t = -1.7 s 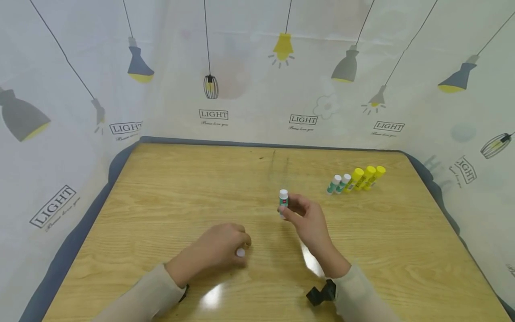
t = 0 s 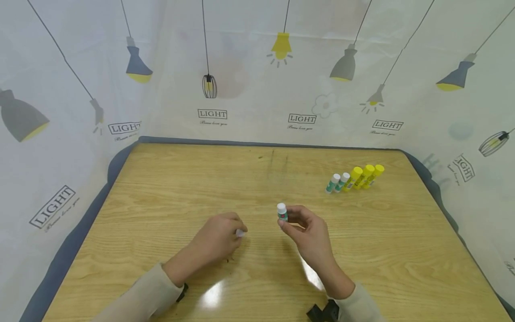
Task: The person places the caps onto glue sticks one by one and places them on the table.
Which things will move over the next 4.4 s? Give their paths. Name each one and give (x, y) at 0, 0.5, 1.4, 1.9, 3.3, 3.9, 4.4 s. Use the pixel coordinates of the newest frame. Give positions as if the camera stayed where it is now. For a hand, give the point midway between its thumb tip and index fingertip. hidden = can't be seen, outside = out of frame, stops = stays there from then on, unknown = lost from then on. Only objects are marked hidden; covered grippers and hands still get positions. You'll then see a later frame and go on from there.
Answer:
green and white glue stick: (282, 215) (281, 216) (275, 218) (272, 219) (270, 221) stops
white glue stick cap: (241, 233) (245, 224) (248, 215) (250, 217) (253, 219) stops
left hand: (246, 232) (250, 223) (250, 213) (251, 214) (254, 217) stops
right hand: (279, 214) (277, 215) (271, 217) (269, 217) (266, 218) stops

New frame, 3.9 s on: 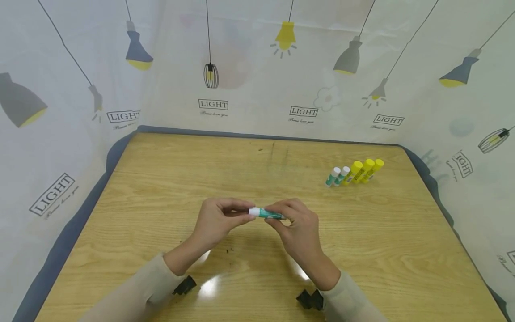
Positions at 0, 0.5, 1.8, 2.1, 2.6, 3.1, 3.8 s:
green and white glue stick: (270, 215) (269, 216) (273, 221) (278, 211) (299, 199) (318, 184) (320, 182)
white glue stick cap: (254, 212) (254, 214) (264, 214) (279, 206) (306, 195) (326, 181) (326, 175)
left hand: (255, 210) (255, 211) (264, 212) (262, 210) (256, 204) (248, 204) (244, 205)
right hand: (266, 212) (265, 213) (264, 214) (275, 206) (301, 193) (318, 180) (321, 171)

